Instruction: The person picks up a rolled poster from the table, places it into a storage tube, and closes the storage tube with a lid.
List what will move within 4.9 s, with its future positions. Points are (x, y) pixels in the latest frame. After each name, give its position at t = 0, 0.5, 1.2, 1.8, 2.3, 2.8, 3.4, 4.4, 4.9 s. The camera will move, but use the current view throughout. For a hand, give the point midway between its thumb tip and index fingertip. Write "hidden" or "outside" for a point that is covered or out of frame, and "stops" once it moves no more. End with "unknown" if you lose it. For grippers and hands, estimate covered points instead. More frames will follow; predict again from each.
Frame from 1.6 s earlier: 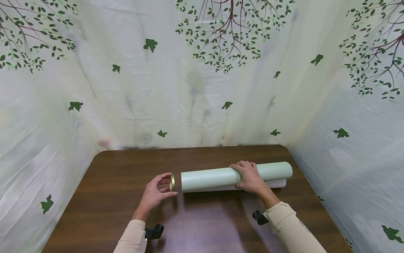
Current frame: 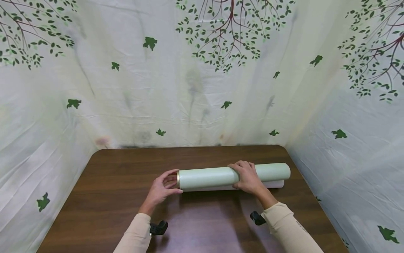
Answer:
left hand: (175, 180) (174, 178) (172, 179) (172, 179) (173, 180) (173, 182) (173, 182) (179, 187) (184, 188)

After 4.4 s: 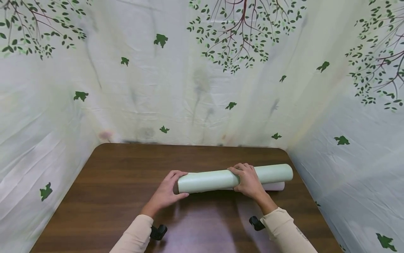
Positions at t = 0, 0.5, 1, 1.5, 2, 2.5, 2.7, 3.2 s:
pale green storage tube: (235, 179) (235, 182) (236, 184) (236, 189) (232, 195) (231, 198) stops
left hand: (183, 184) (187, 185) (189, 186) (187, 189) (185, 195) stops
right hand: (224, 178) (223, 181) (221, 184) (220, 189) (216, 194) (216, 198) stops

